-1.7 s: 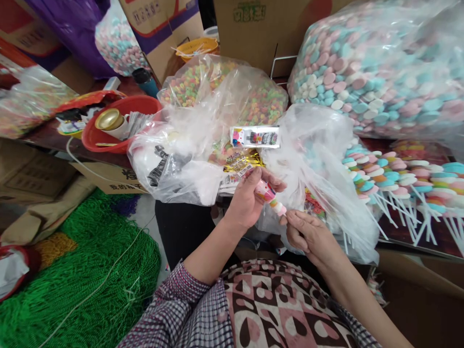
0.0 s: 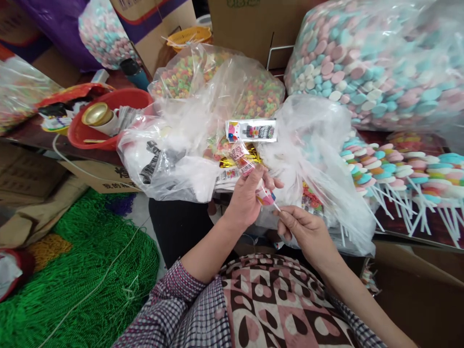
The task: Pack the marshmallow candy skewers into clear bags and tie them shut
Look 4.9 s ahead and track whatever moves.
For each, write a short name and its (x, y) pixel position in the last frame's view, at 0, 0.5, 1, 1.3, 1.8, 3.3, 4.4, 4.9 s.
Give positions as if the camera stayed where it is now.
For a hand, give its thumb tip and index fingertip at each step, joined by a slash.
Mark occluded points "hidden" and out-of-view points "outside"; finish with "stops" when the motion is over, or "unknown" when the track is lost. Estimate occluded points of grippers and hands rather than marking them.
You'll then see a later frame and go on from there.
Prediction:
marshmallow candy skewer: (257, 183) (266, 170) (265, 172) (255, 172) (264, 186) (206, 162) (213, 163) (236, 159)
clear printed candy bag: (250, 174) (262, 162) (261, 166) (252, 166) (264, 176) (203, 155) (211, 157) (236, 153)
gold twist tie: hidden hidden hidden hidden hidden hidden (246, 152) (238, 173)
left hand: (264, 161)/(267, 178) (283, 191)/(276, 199) (271, 180)/(274, 173) (277, 175)/(276, 168) (281, 200)/(283, 215) (209, 164)/(220, 175) (219, 164)/(227, 177) unknown
right hand: (277, 212)/(272, 215) (287, 204)/(281, 209) (285, 203)/(279, 210) (275, 208)/(272, 216) (307, 192)/(295, 186) (245, 154)/(246, 163) (250, 149)/(249, 150) (238, 177)/(239, 178)

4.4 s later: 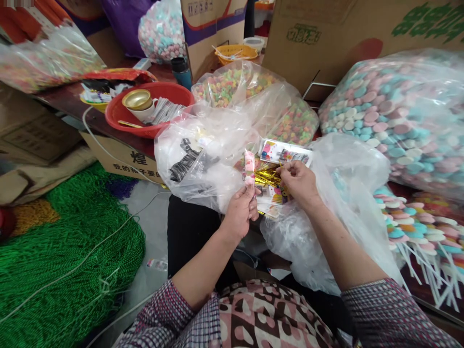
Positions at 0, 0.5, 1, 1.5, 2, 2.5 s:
marshmallow candy skewer: (249, 176) (270, 177) (272, 181) (297, 195) (287, 184) (288, 186)
clear printed candy bag: (249, 170) (272, 172) (275, 176) (302, 190) (291, 179) (291, 181)
gold twist tie: (279, 172) (268, 192) (269, 197) (288, 207) (279, 199) (281, 198)
right hand: (284, 171)/(282, 171) (270, 196)/(267, 197) (274, 198)/(271, 202) (282, 208)/(276, 206) (282, 200)/(279, 207) (285, 201)/(280, 202)

